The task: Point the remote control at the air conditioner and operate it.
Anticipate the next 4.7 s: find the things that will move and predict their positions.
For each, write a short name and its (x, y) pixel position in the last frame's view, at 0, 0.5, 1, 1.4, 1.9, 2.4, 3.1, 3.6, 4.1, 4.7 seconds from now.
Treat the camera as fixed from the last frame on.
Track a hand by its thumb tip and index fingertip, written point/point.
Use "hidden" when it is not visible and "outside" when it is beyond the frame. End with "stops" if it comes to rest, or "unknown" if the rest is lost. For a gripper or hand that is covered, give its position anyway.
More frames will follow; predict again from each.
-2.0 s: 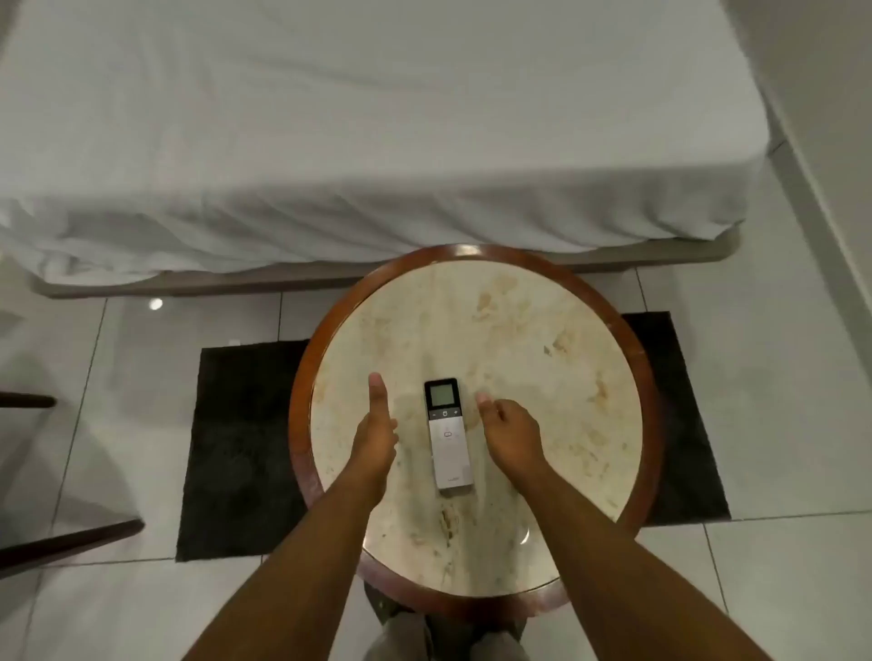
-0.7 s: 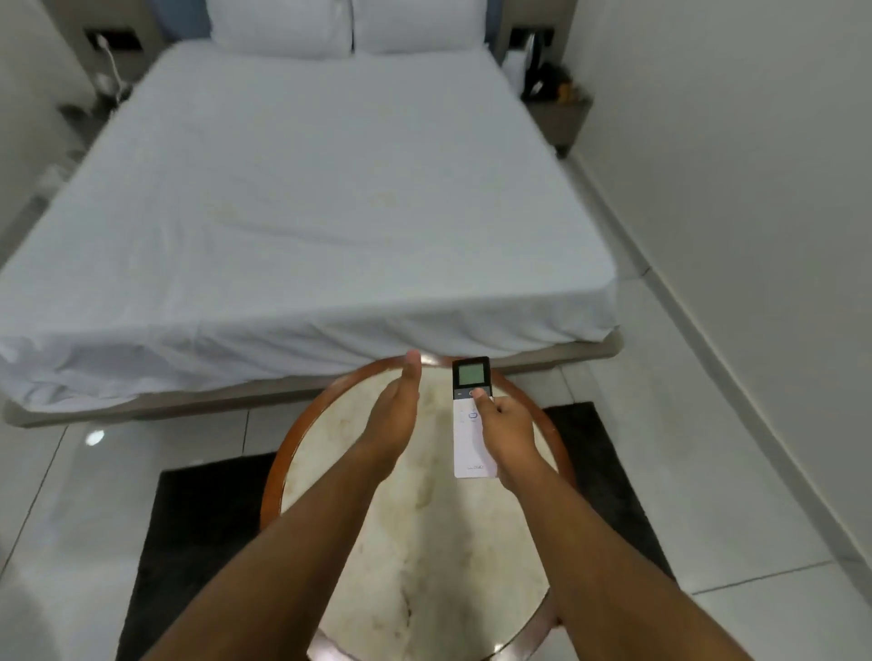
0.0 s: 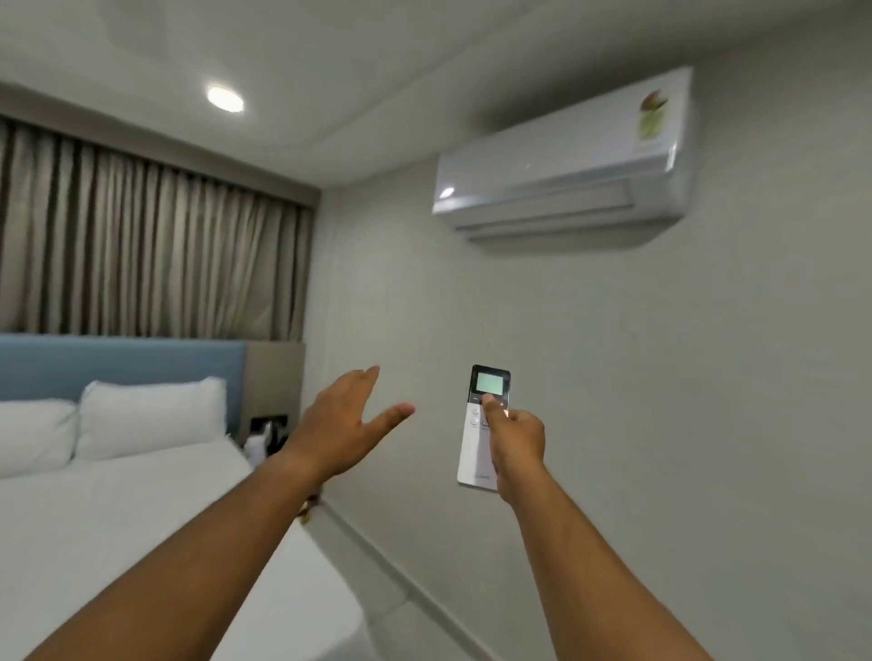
white remote control with black display: (482, 428) (606, 278) (620, 256) (610, 261) (597, 263) (595, 265) (601, 260) (603, 265) (600, 267) (593, 278)
left hand: (409, 404)/(376, 363) (514, 287)/(475, 207) (529, 248)/(475, 158) (512, 257)/(462, 164) (497, 260)/(447, 175) (492, 255)/(443, 176) (499, 249)/(447, 171) (503, 250)/(451, 170) (499, 251)/(446, 172) (494, 256)/(443, 178)
right hand: (489, 399)/(495, 427) (614, 239)/(607, 263) (621, 215)/(614, 236) (609, 227)/(601, 238) (596, 251)/(592, 243) (595, 251)/(591, 244) (603, 246)/(596, 238) (603, 250)/(596, 240) (602, 251)/(594, 240) (592, 261)/(586, 253)

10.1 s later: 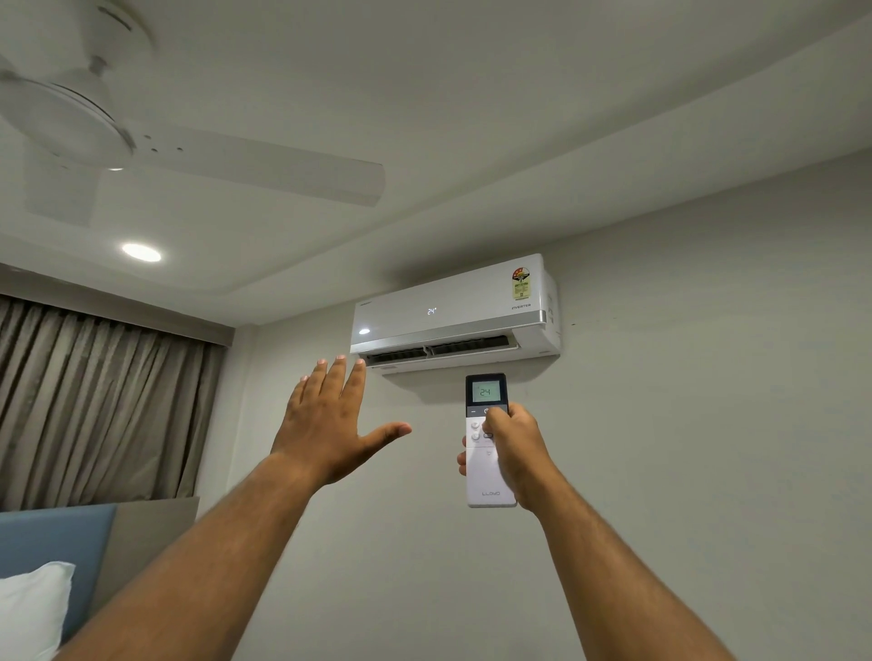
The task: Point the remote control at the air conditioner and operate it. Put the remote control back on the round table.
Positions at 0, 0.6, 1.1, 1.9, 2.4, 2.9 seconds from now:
white remote control with black display: (489, 439) (481, 442) (421, 438) outside outside hidden
left hand: (402, 426)/(356, 357) (398, 427)/(352, 361) (320, 400)/(288, 391) outside outside unknown
right hand: (485, 423)/(481, 420) (480, 427)/(479, 427) (433, 421)/(419, 429) outside outside unknown

